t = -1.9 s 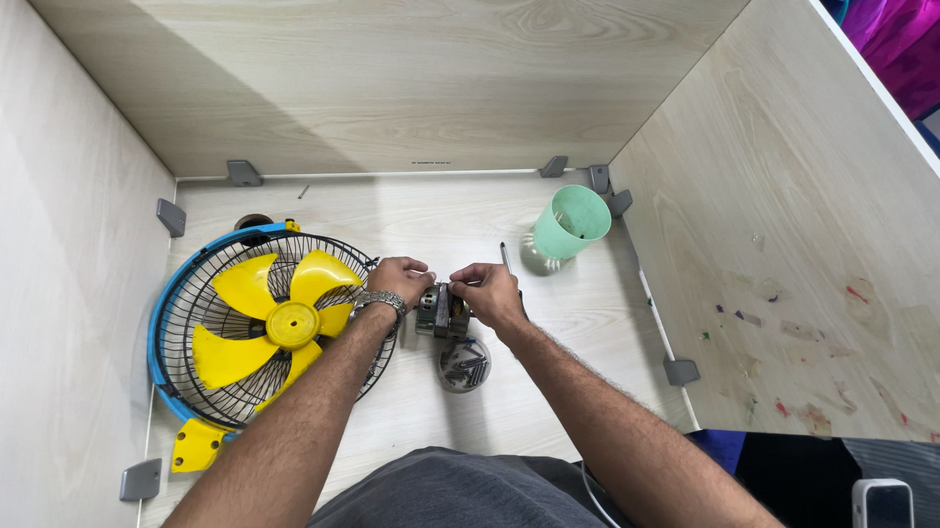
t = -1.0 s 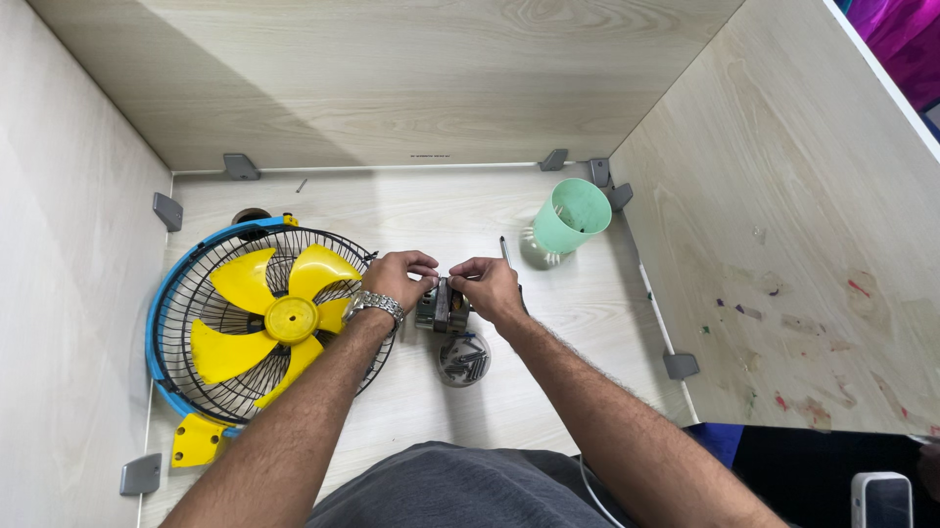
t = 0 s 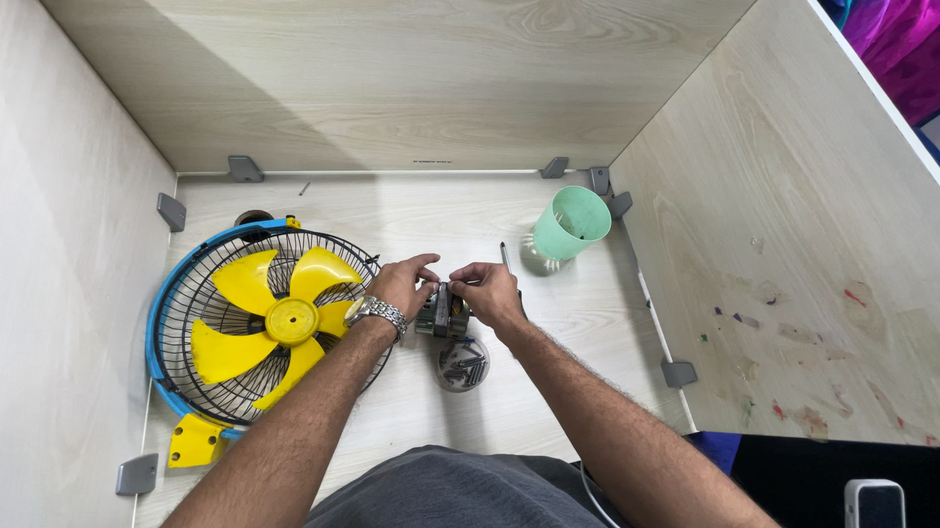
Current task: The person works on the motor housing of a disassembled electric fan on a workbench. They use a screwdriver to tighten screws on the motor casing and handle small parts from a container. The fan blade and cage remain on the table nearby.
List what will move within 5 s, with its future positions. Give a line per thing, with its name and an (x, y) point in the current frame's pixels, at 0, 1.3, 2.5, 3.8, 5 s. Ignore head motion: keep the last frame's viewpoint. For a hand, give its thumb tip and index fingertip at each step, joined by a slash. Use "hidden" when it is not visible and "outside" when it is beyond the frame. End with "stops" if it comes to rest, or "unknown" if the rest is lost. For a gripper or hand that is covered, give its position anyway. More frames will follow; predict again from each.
left hand: (434, 290)/(436, 261) (433, 287)/(431, 281) (432, 290)/(432, 288) stops

